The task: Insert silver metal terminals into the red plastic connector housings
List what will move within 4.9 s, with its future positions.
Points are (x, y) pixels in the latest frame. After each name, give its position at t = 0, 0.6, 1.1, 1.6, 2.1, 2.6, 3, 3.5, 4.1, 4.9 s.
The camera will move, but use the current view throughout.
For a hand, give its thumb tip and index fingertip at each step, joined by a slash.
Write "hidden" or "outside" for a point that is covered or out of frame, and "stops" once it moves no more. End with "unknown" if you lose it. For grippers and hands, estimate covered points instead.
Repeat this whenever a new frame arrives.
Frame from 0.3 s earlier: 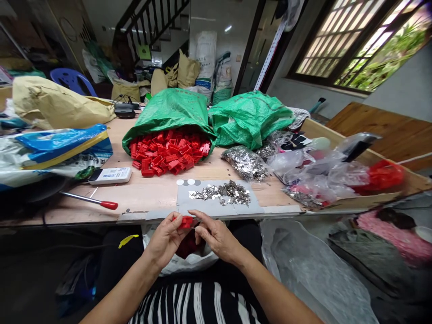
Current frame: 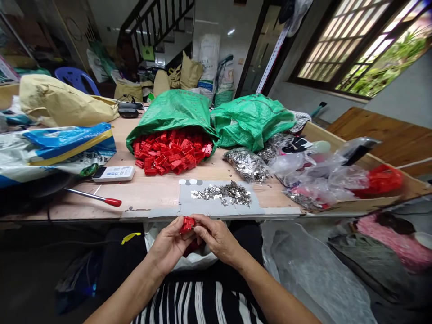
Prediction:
red plastic connector housing: (188, 224) (187, 238) hidden hidden hidden hidden hidden hidden hidden hidden
pile of red plastic housings: (170, 151) (170, 151) (170, 151) (170, 151) (170, 152) (164, 161) (162, 162) (162, 164) stops
left hand: (183, 219)/(187, 219) (185, 229)/(183, 229) (178, 236)/(178, 234) (170, 186)/(164, 178) (172, 169)/(156, 157) (164, 186)/(149, 174) (160, 191)/(151, 178) (162, 192)/(153, 177) (165, 190)/(152, 176) (164, 190)/(155, 179)
right hand: (195, 228)/(187, 219) (196, 216)/(188, 213) (186, 176)/(183, 159) (182, 168)/(189, 143) (179, 172)/(181, 149) (169, 189)/(160, 165) (173, 168)/(172, 152) (169, 140)/(178, 136) (161, 162)/(165, 150) (186, 154)/(192, 143)

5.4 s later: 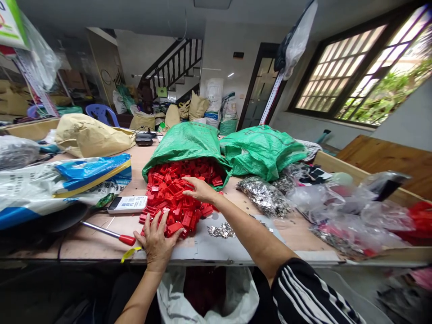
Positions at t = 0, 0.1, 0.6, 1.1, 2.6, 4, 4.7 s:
red plastic connector housing: hidden hidden hidden hidden (216, 293) (246, 282) (226, 264)
left hand: (178, 225)/(167, 211) (178, 226)/(168, 211) (177, 226)/(167, 212) (192, 258)/(190, 240) (222, 294)/(216, 281) (250, 288)/(252, 278) (231, 275)/(226, 258)
right hand: (186, 192)/(183, 178) (192, 190)/(190, 179) (219, 207)/(218, 206) (222, 204)/(219, 203) (252, 250)/(248, 249) (254, 246)/(250, 246) (252, 257)/(249, 258)

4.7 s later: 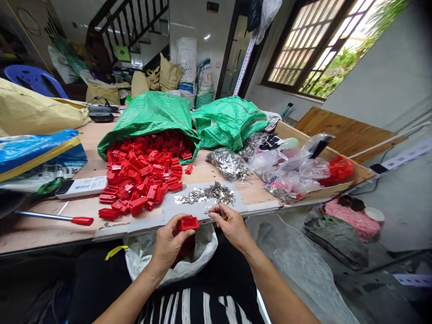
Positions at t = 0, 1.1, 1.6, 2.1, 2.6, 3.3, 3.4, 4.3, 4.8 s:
red plastic connector housing: (189, 222) (181, 234) (182, 240) (181, 243) (181, 244) (171, 233) stops
small yellow-handled screwdriver: (221, 212) (206, 224) (199, 228) (198, 231) (199, 232) hidden hidden hidden hidden
silver metal terminal: (207, 212) (190, 225) hidden hidden hidden hidden hidden hidden hidden
left hand: (193, 229)/(190, 217) (182, 238)/(181, 226) (183, 241)/(186, 230) (184, 245)/(185, 232) (184, 248)/(185, 235) (174, 237)/(171, 226) stops
right hand: (211, 212)/(210, 214) (193, 227)/(193, 228) (184, 234)/(192, 230) (187, 238)/(188, 231) (189, 242)/(188, 231) (196, 198)/(193, 198) (194, 197)/(193, 198) (195, 202)/(195, 203) (196, 201)/(196, 202)

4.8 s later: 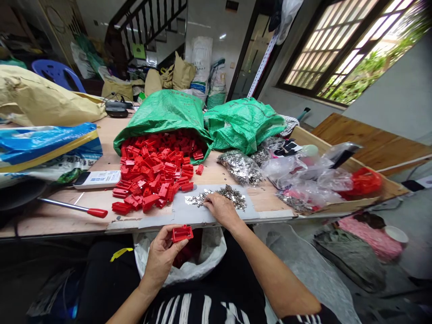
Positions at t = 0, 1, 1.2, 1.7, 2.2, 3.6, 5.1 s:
red plastic connector housing: (182, 233) (179, 225) (181, 227) (183, 227) (178, 218) (181, 219) (182, 236)
small yellow-handled screwdriver: hidden (200, 218) (200, 220) (202, 225) (194, 216) (190, 224) (187, 228)
silver metal terminal: (203, 203) (190, 220) (189, 223) hidden hidden hidden hidden
left hand: (186, 239)/(182, 228) (182, 232)/(178, 212) (185, 234)/(183, 216) (185, 233)/(182, 213) (183, 224)/(183, 213) (185, 226)/(187, 214) (179, 230)/(178, 235)
right hand: (206, 203)/(207, 204) (188, 226)/(191, 220) (186, 228)/(190, 223) (188, 228)/(193, 226) (197, 218)/(190, 216) (193, 225)/(189, 226) (191, 225)/(182, 227)

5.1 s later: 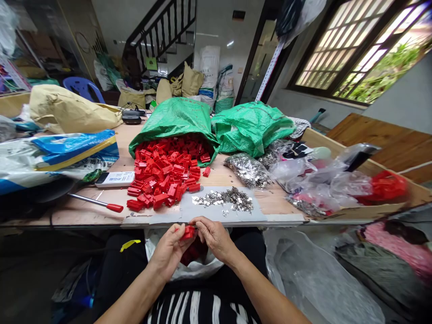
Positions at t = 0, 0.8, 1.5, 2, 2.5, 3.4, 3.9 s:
red plastic connector housing: hidden (161, 196) (187, 233) (188, 234) (188, 230) (190, 235) (191, 242)
silver metal terminal: hidden hidden hidden hidden (220, 206) (196, 226) (195, 232)
left hand: (186, 226)/(185, 232) (175, 229)/(176, 227) (186, 231)/(185, 227) (186, 230)/(188, 223) (193, 232)/(186, 224) (186, 229)/(193, 226) (190, 234)/(196, 231)
right hand: (197, 222)/(189, 225) (167, 195)/(163, 193) (222, 219)/(220, 218) (225, 210)/(224, 212) (221, 207)/(222, 209) (199, 228)/(195, 228) (198, 234)/(193, 234)

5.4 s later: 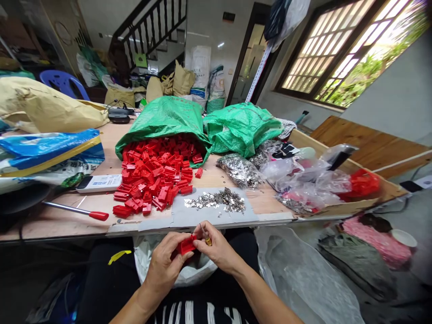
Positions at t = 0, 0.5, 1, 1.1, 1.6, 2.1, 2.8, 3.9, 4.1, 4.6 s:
red plastic connector housing: (188, 244) (187, 250) (176, 238) (175, 237) (178, 235) (174, 228) (175, 222) (178, 225) (179, 228) (181, 231)
silver metal terminal: hidden hidden hidden hidden hidden (194, 200) (184, 225) (185, 230) (186, 231) hidden
left hand: (192, 253)/(192, 236) (190, 258)/(192, 244) (180, 241)/(175, 230) (178, 241)/(174, 231) (179, 240)/(177, 227) (175, 229)/(170, 215) (176, 224)/(175, 208) (180, 227)/(180, 212) (179, 227)/(179, 213) (183, 231)/(183, 216)
right hand: (192, 242)/(197, 236) (195, 251)/(195, 238) (194, 202)/(192, 202) (192, 201)/(191, 201) (191, 201)/(191, 201) (196, 199)/(195, 199) (186, 228)/(183, 231) (186, 233)/(183, 235) (187, 233)/(184, 235) (188, 242)/(186, 241)

